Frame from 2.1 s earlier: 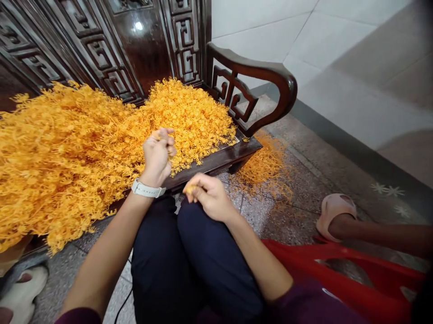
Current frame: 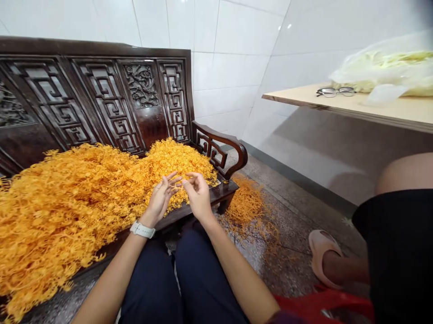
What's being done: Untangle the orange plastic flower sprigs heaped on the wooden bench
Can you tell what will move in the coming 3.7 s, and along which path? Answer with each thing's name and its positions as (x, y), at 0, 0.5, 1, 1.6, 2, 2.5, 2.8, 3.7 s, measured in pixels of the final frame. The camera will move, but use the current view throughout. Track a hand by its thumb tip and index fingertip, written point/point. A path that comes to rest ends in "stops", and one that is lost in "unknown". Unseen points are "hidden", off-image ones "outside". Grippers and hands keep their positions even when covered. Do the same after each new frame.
short orange plastic flower sprig: (179, 182) (265, 209) hidden hidden hidden hidden hidden hidden
left hand: (169, 178)/(178, 176) (165, 177)/(187, 181) (188, 188)/(195, 196) (195, 208)/(194, 213) (192, 206)/(191, 210) (185, 202)/(185, 205) (130, 184)/(128, 178) (120, 159)/(120, 164)
right hand: (183, 186)/(183, 183) (239, 200)/(227, 207) (203, 209)/(201, 209) (187, 223)/(184, 232) (187, 220)/(188, 229) (189, 219)/(190, 227) (195, 214)/(196, 224) (192, 206)/(195, 217)

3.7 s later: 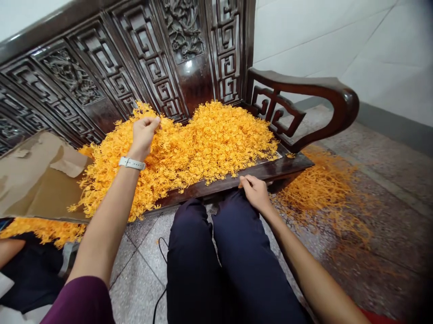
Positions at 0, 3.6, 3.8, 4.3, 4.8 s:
long orange plastic flower sprig: (144, 115) (229, 183) (231, 182) (233, 194) (228, 194)
right hand: (238, 176)/(240, 188) (251, 171)/(265, 178) (249, 170)/(265, 174) (262, 145)/(274, 154) (283, 224)/(286, 219)

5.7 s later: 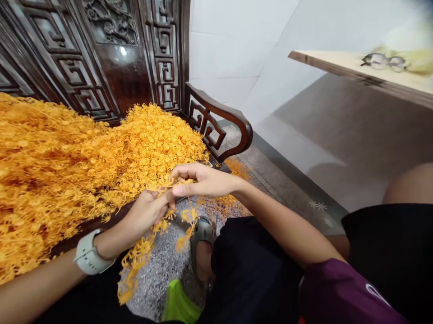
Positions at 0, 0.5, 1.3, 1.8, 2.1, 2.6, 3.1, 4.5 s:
long orange plastic flower sprig: (152, 232) (165, 212) (150, 242) (135, 242) (127, 232) (121, 243) (124, 321) (182, 214)
left hand: (178, 188)/(172, 209) (171, 187)/(163, 202) (161, 206)/(164, 220) (159, 199)/(162, 212) (140, 195)/(147, 206) (139, 200)/(134, 221) (160, 248)/(145, 272) (181, 212)/(168, 224)
right hand: (172, 198)/(173, 191) (199, 148)/(203, 161) (217, 282)/(219, 257) (161, 143)/(164, 145) (148, 191)/(151, 189) (155, 170)/(168, 173) (223, 118)/(231, 130) (193, 152)/(195, 158)

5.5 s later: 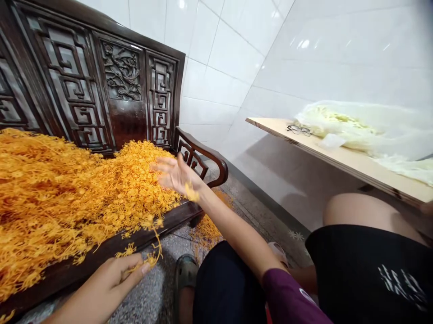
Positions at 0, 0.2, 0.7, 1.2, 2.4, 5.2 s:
long orange plastic flower sprig: (145, 252) (151, 289) (108, 266) (124, 238) (127, 288) hidden
left hand: (148, 269)/(135, 286) (152, 259)/(138, 276) (126, 209)/(129, 215) (139, 215)/(132, 225) (155, 241)/(146, 256) unknown
right hand: (166, 172)/(178, 174) (172, 174)/(168, 177) (151, 203)/(141, 206) (169, 193)/(174, 192) (166, 186)/(165, 187) (156, 185)/(149, 191)

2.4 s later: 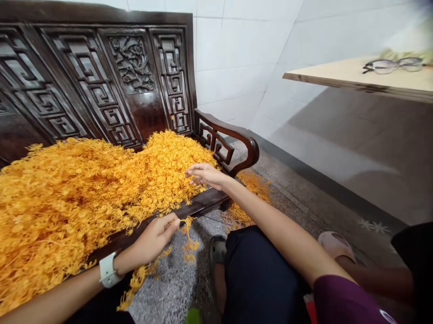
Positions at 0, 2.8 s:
right hand: (186, 170)/(186, 172) (174, 170)/(169, 176)

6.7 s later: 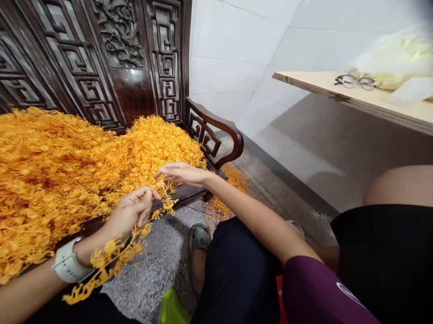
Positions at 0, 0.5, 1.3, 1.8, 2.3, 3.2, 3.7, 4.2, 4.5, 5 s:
long orange plastic flower sprig: (132, 234) (136, 220) (124, 237) (119, 252) (79, 245) (123, 220) (165, 188) (169, 223) (164, 223) (161, 231)
left hand: (158, 190)/(158, 199) (154, 185)/(153, 191) (139, 198)/(136, 211) (106, 223)/(108, 242) (108, 177)/(111, 187) (141, 164)/(147, 168) (138, 166)/(146, 164) (148, 167)/(154, 174) (147, 168)/(150, 177) (140, 173)/(143, 183)
right hand: (161, 167)/(158, 179) (183, 182)/(182, 185) (174, 149)/(181, 151) (209, 124)/(212, 128) unknown

